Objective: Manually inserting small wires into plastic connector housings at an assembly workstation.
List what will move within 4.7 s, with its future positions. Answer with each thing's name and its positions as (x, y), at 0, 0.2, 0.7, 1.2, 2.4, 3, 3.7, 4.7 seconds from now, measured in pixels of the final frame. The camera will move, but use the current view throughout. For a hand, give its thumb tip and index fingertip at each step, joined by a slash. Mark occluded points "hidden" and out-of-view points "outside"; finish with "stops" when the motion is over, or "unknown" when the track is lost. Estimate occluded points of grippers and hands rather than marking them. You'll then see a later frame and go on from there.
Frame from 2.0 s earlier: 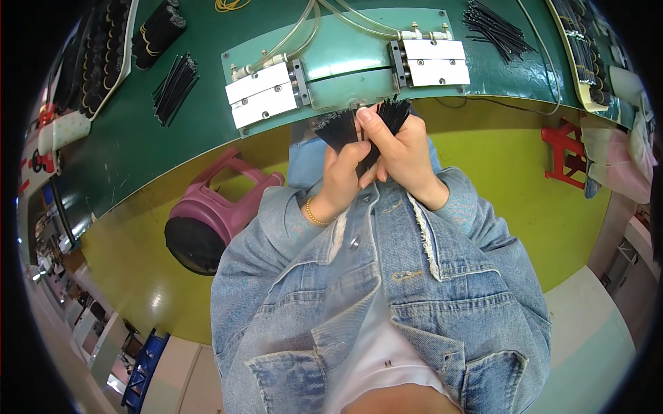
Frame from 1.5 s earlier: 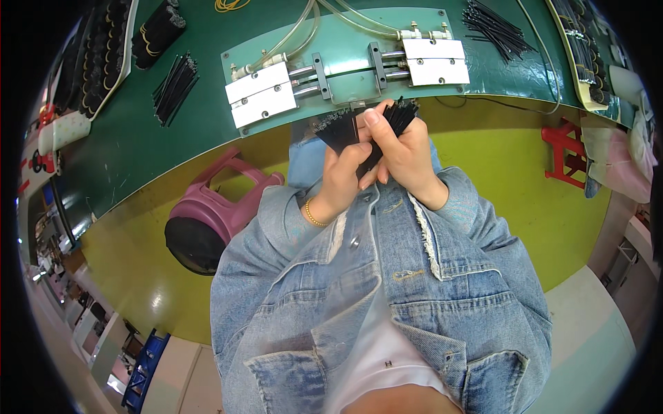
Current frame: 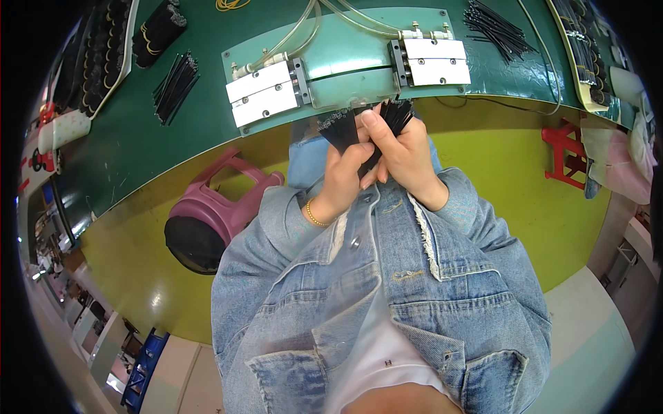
left hand: (365, 144)/(385, 129) (366, 144)/(384, 122) (365, 139)/(384, 142) (364, 139)/(383, 142) (360, 147)/(385, 136) (360, 143)/(381, 148) (362, 140)/(383, 149) (366, 141)/(386, 140)

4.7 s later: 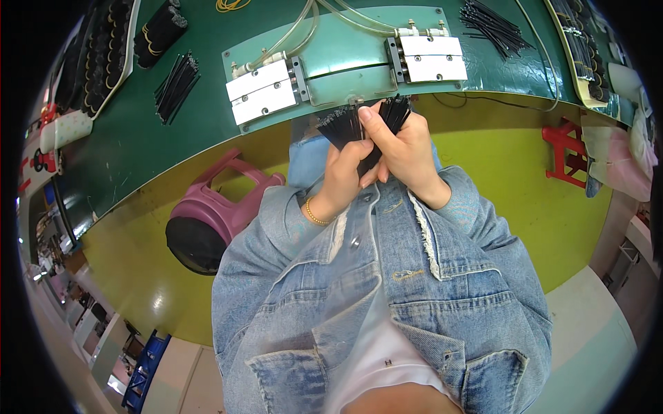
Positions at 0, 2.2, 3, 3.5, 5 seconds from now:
bundle of short black wires: (341, 127) (341, 127) (338, 139) (326, 142) (296, 144)
bunch of black wires with metal tips: (393, 115) hidden (398, 123) (428, 147) (403, 169)
left hand: (365, 139)/(385, 138) (364, 139)/(382, 145) (367, 147)/(387, 148) (355, 150)/(382, 143) (337, 156)/(356, 158)

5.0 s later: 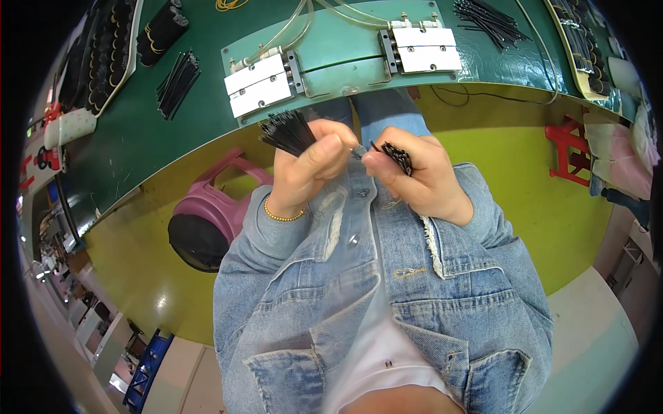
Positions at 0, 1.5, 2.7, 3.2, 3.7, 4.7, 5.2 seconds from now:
bundle of short black wires: (291, 135) (328, 124) (355, 121) (330, 132) (342, 142) stops
bunch of black wires with metal tips: (398, 158) (489, 6) hidden hidden hidden hidden hidden
left hand: (330, 146)/(350, 148) (355, 138)/(359, 145) (368, 148)/(372, 164) (350, 142)/(355, 165) (366, 137)/(375, 141) (363, 136)/(371, 143) (362, 132)/(371, 136)
right hand: (366, 160)/(379, 170) (491, 11)/(494, 3) (379, 138)/(380, 150) (368, 125)/(355, 136) (368, 124)/(356, 133) (358, 108)/(354, 131) (358, 105)/(352, 129)

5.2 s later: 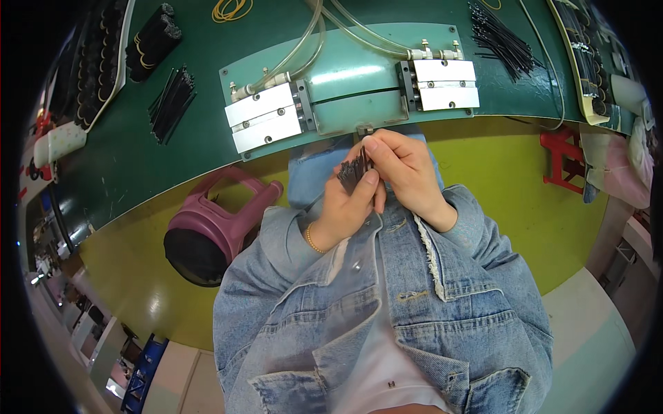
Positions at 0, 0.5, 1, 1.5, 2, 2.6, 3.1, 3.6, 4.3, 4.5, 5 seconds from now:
bundle of short black wires: (351, 176) (346, 173) (349, 168) (350, 167) (351, 166) (353, 162) (352, 162) (353, 173) (185, 106) hidden hidden
batch of thin black wires: (172, 105) (172, 105) (172, 105) (172, 105) (172, 105) (172, 105) (172, 105) (172, 105) (172, 105) (169, 101) (200, 86)
left hand: (373, 168)/(381, 169) (370, 166)/(380, 166) (372, 164)/(384, 161) (371, 164)/(382, 163) (372, 165)/(382, 166) (373, 162)/(382, 184) (375, 164)/(388, 167) (372, 183)/(383, 193) (185, 125)/(169, 109) (174, 110)/(156, 93) (201, 105)/(194, 94)
right hand: (370, 140)/(363, 163) (371, 145)/(362, 164) (374, 144)/(367, 167) (372, 142)/(369, 166) (373, 142)/(370, 169) (373, 140)/(375, 167) (378, 139)/(374, 164) (508, 45)/(510, 39) (504, 128)/(499, 117) (490, 141)/(484, 132) (407, 177)/(396, 176)

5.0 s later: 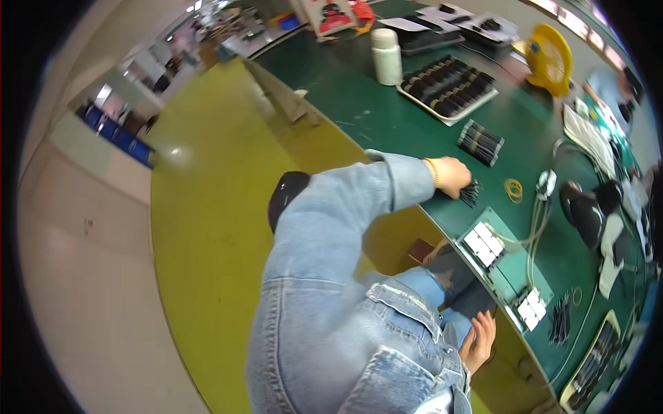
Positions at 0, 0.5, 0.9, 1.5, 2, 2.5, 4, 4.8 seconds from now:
batch of thin black wires: (467, 191) (469, 200) (460, 196) (452, 163) (453, 167) (448, 164) (454, 179) (417, 192)
left hand: (452, 194)/(454, 185) (453, 196)/(456, 187) (444, 191)/(450, 184) (459, 172)/(450, 174) (454, 162)/(442, 169) (454, 162)/(442, 169) (460, 187)/(457, 186) (465, 199)/(468, 193)
right hand: (476, 329)/(475, 323) (474, 329)/(473, 323) (471, 328)/(473, 321) (465, 328)/(466, 321) (465, 367)/(463, 350) (483, 357)/(484, 342) (471, 221)/(473, 199) (436, 175)/(430, 161)

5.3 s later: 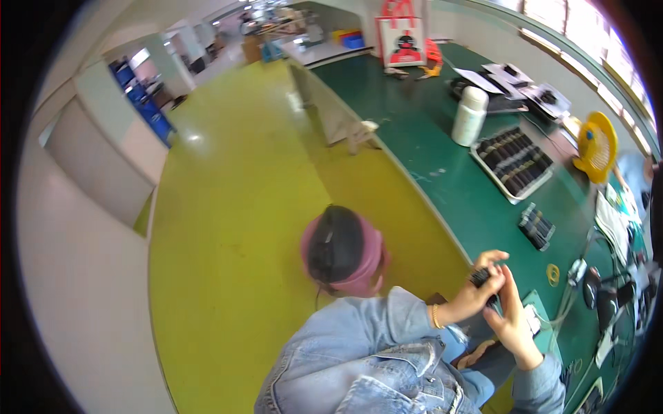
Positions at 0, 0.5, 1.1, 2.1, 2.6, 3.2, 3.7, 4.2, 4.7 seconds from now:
batch of thin black wires: (483, 280) (524, 383) (516, 408) (491, 397) (487, 352) (495, 390) (497, 375) (498, 389) (497, 400)
left hand: (501, 275)/(503, 275) (525, 393)/(525, 388) outside outside (490, 371)/(481, 374) (486, 402)/(478, 402) (492, 388)/(484, 389) (494, 401)/(485, 404) (489, 410)/(479, 410)
right hand: (491, 308)/(505, 272) (504, 391)/(514, 381) outside/(482, 410) (502, 402)/(502, 385) (500, 371)/(494, 354) (503, 390)/(505, 376) (502, 381)/(500, 379) (506, 398)/(500, 394) (504, 409)/(498, 404)

